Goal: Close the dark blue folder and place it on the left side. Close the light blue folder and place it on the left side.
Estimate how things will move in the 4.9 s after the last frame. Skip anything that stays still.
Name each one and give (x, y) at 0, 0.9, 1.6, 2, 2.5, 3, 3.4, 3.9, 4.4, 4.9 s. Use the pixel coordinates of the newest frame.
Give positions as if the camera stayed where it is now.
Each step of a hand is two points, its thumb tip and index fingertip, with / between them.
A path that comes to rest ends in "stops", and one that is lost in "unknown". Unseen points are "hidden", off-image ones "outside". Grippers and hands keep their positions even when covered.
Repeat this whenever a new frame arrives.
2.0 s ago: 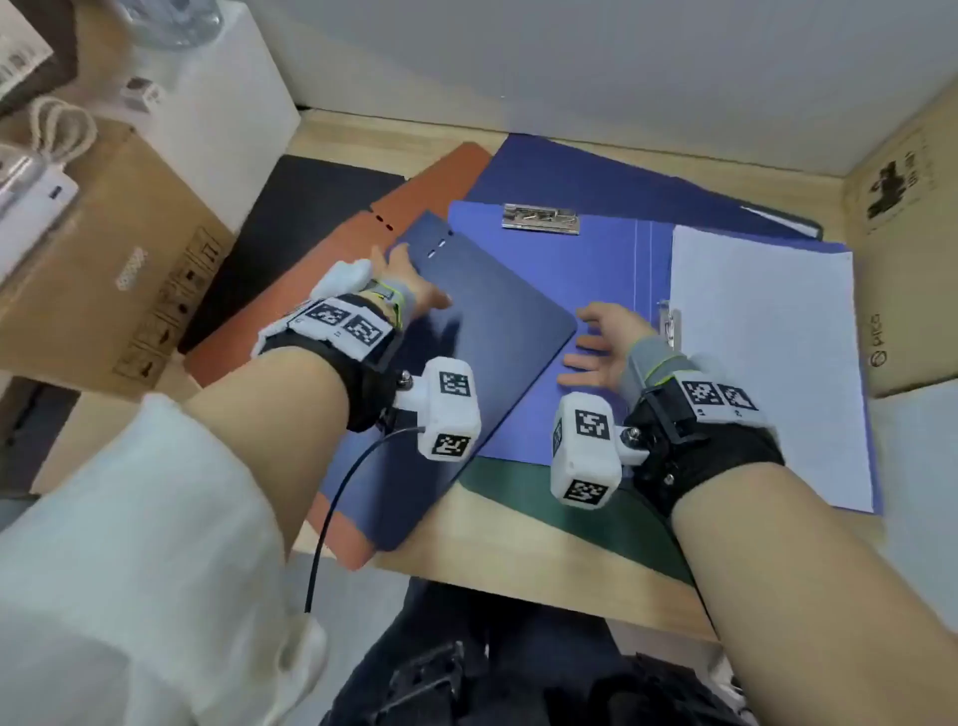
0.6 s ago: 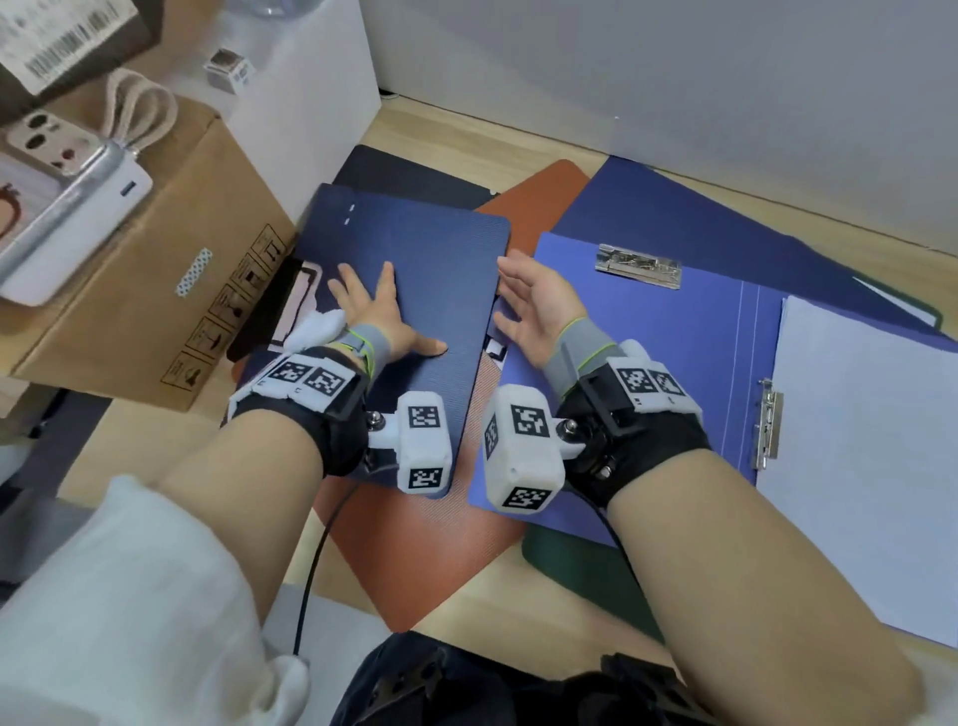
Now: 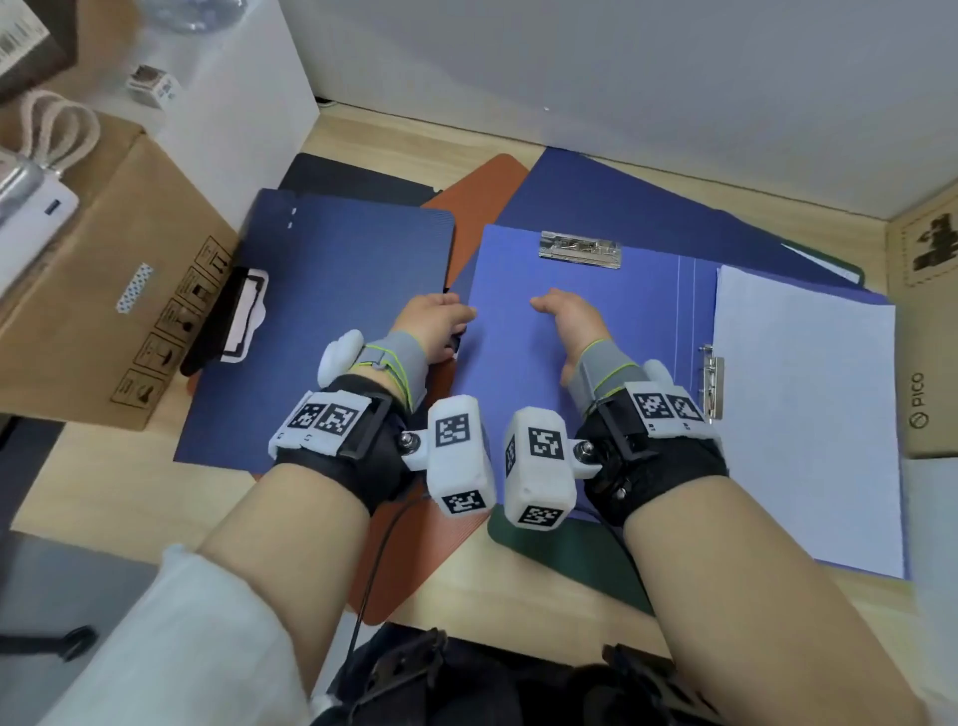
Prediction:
light blue folder: (681, 356) (568, 320) (551, 368) (570, 365) (389, 322) (364, 322) (326, 276) stops
navy blue folder: (651, 217) (651, 217) (651, 217) (651, 217) (651, 217) (651, 217) (651, 217) (649, 320) (651, 322) (714, 240)
left hand: (474, 314)/(478, 303) (582, 190)/(607, 190) (495, 327)/(447, 297) (487, 288)/(437, 293) (306, 273)/(261, 280) (323, 316)/(262, 262) (525, 303)/(518, 276) (661, 327)/(622, 252) (682, 335)/(626, 258) (749, 211)/(709, 186)
right hand: (520, 297)/(535, 283) (595, 215)/(584, 199) (628, 372)/(623, 355) (647, 336)/(635, 348) (459, 320)/(458, 316) (421, 319)/(419, 322) (582, 308)/(580, 290) (718, 370)/(748, 352) (704, 376)/(759, 347) (742, 255)/(761, 244)

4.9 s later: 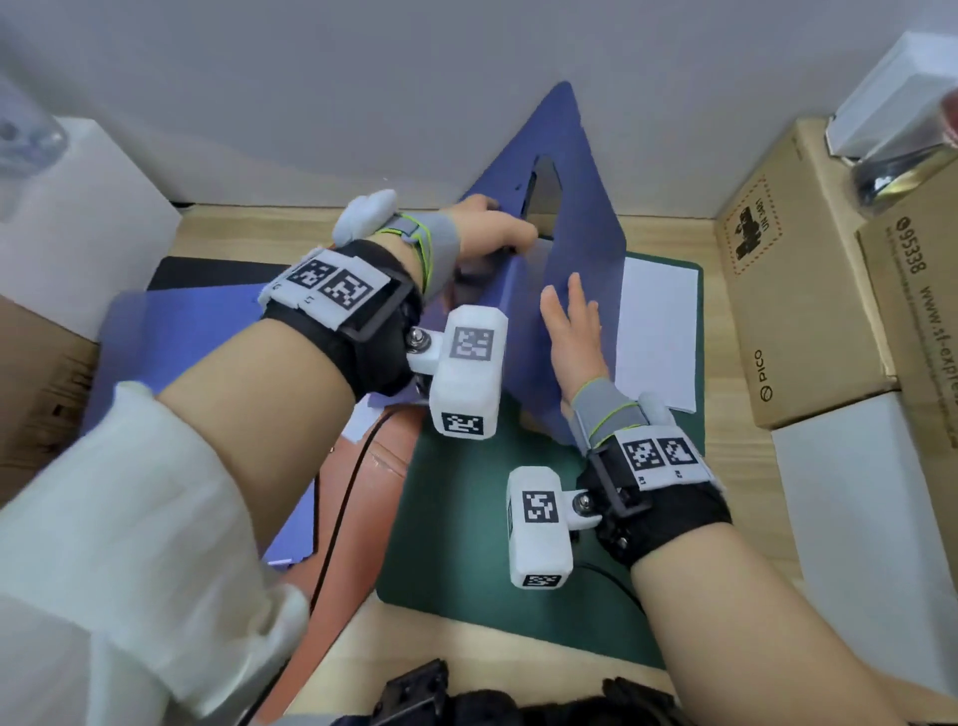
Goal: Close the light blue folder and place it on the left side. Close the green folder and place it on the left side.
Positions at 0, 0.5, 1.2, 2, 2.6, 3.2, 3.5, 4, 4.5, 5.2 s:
navy blue folder: (546, 269) (472, 261) (232, 378) (179, 407) stops
dark green folder: (516, 449) (516, 449) (516, 449) (516, 449) (516, 449) (522, 449) (496, 427) (406, 414) (433, 390) (244, 400)
left hand: (522, 251)/(510, 229) (387, 285)/(417, 270) (146, 395)/(141, 388) (329, 380)/(334, 358) (448, 425)/(441, 423) (424, 433)/(435, 387) (366, 378)/(362, 342) (305, 303)/(329, 340) (357, 379)/(390, 413) (92, 325)/(126, 355)
right hand: (546, 284)/(575, 269) (456, 288)/(507, 257) (263, 374)/(299, 355) (377, 385)/(397, 359) (503, 443)/(520, 418) (414, 444)/(426, 420) (316, 479)/(375, 429) (346, 354)/(374, 366) (429, 205)/(448, 215) (353, 355)/(346, 356)

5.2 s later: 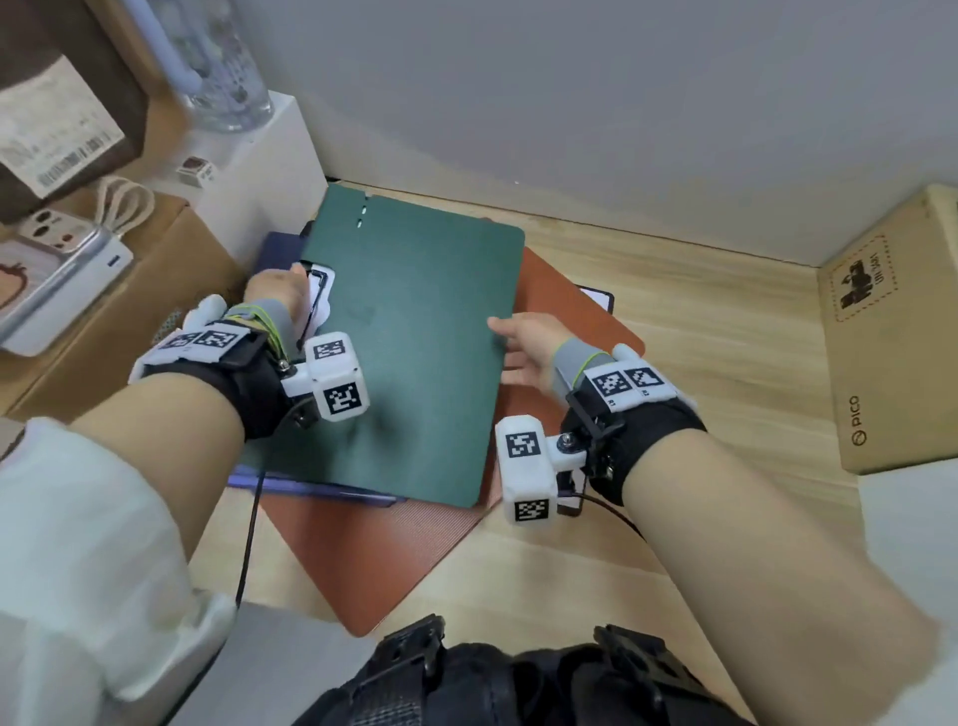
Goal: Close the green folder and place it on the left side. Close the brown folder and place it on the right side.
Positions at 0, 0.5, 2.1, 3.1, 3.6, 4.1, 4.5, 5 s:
light blue folder: (307, 489) hidden (523, 550) (650, 400) stops
dark green folder: (404, 344) (350, 361) (639, 433) (720, 513) (685, 657) stops
brown folder: (427, 524) (427, 524) (427, 524) (427, 524) (427, 524) (434, 391) (403, 316) (518, 201)
left hand: (276, 263)/(285, 295) (289, 309)/(233, 318) (590, 334)/(590, 383) (654, 419)/(644, 421) (462, 371)/(432, 398) (454, 381)/(396, 355) (401, 265)/(316, 210) (468, 178)/(482, 166)
right hand: (485, 327)/(479, 327) (389, 330)/(414, 338) (746, 419)/(740, 419) (731, 410)/(743, 387) (514, 397)/(502, 377) (472, 406)/(463, 378) (392, 300)/(383, 296) (428, 250)/(471, 160)

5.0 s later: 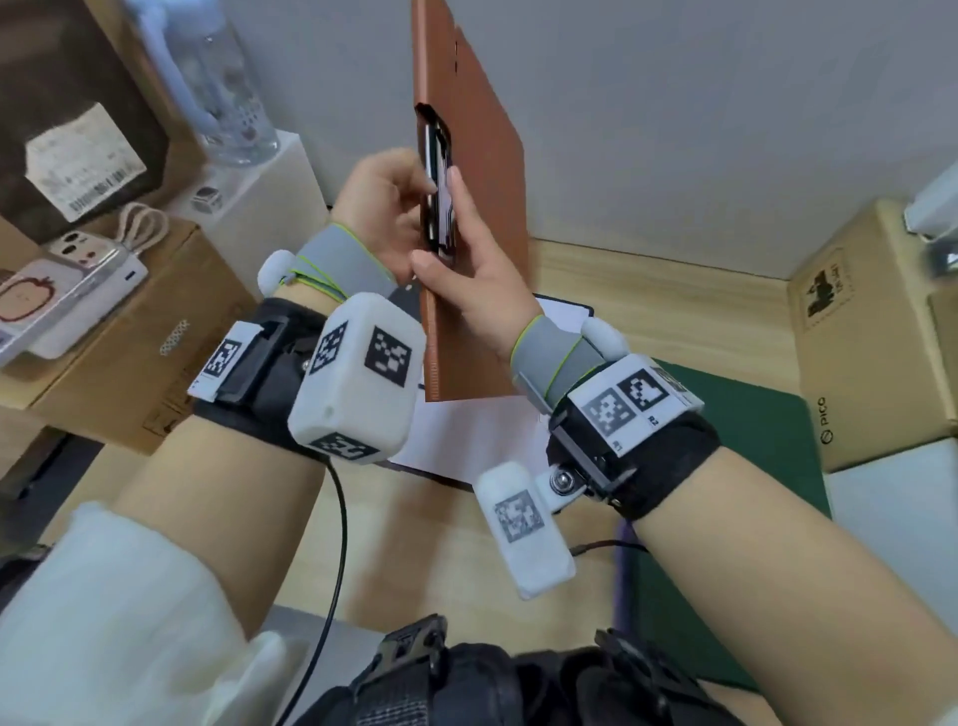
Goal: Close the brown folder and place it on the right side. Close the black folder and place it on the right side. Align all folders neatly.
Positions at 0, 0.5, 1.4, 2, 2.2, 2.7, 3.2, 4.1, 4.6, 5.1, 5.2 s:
brown folder: (472, 210) (702, 403) (735, 476) stops
black folder with olive-green cover: (464, 427) (464, 427) (464, 427) (464, 427) (377, 370) (390, 355) (481, 381) (639, 381) (754, 496) (766, 485) (761, 488)
left hand: (438, 195)/(452, 186) (628, 396)/(660, 402) (519, 377)/(519, 380) (318, 422)/(321, 427) (324, 415)/(325, 415) (335, 409)/(345, 395) (415, 413)/(401, 425) (561, 315)/(565, 317) (673, 450)/(642, 436) (677, 448)/(675, 465) (671, 450)/(667, 463)
right hand: (403, 256)/(445, 182) (597, 408)/(655, 336) (540, 418)/(576, 371) (501, 440)/(544, 395) (507, 454)/(545, 396) (515, 456)/(545, 397) (586, 374)/(565, 387) (706, 358)/(698, 364) (800, 480)/(807, 501) (800, 470)/(812, 493) (810, 480)/(802, 502)

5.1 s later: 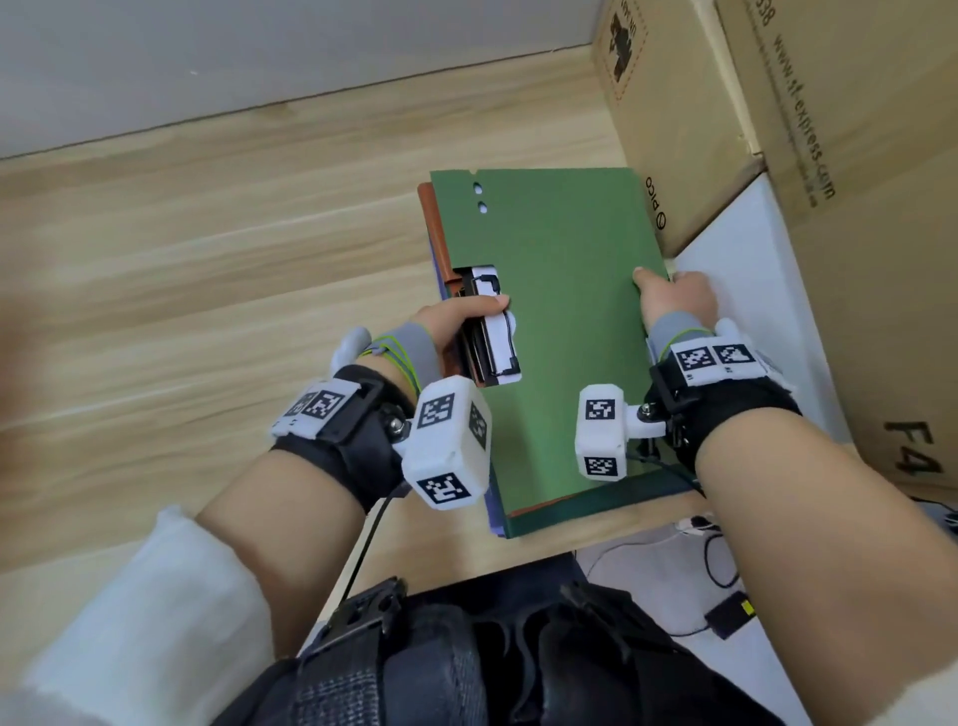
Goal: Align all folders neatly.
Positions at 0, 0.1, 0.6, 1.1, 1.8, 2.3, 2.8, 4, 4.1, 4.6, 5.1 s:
light blue folder: (495, 516) (495, 516) hidden hidden hidden hidden outside hidden hidden (404, 98) (418, 89)
dark green folder: (584, 507) (584, 507) (498, 509) (429, 402) outside outside outside hidden hidden hidden hidden
brown folder: (434, 240) (434, 240) (338, 210) outside outside outside outside outside outside (412, 77) (420, 73)
black folder with olive-green cover: (557, 329) (553, 336) (490, 325) (348, 140) (340, 175) (347, 160) (388, 170) (444, 108) (461, 115) (524, 172) (524, 152)
left hand: (504, 304)/(506, 325) (498, 309)/(498, 327) (406, 284)/(410, 317) (207, 199)/(176, 150) outside/(8, 17) outside (290, 265)/(270, 195) (368, 267)/(326, 201) (394, 246)/(371, 208) (489, 214)/(462, 215) (498, 198)/(473, 195)
right hand: (637, 267)/(657, 283) (648, 274)/(650, 298) (597, 240)/(592, 289) outside/(512, 16) outside outside (519, 55)/(522, 62) (504, 198)/(526, 164) (525, 175)/(547, 153) (581, 177)/(606, 191) (588, 192)/(590, 165)

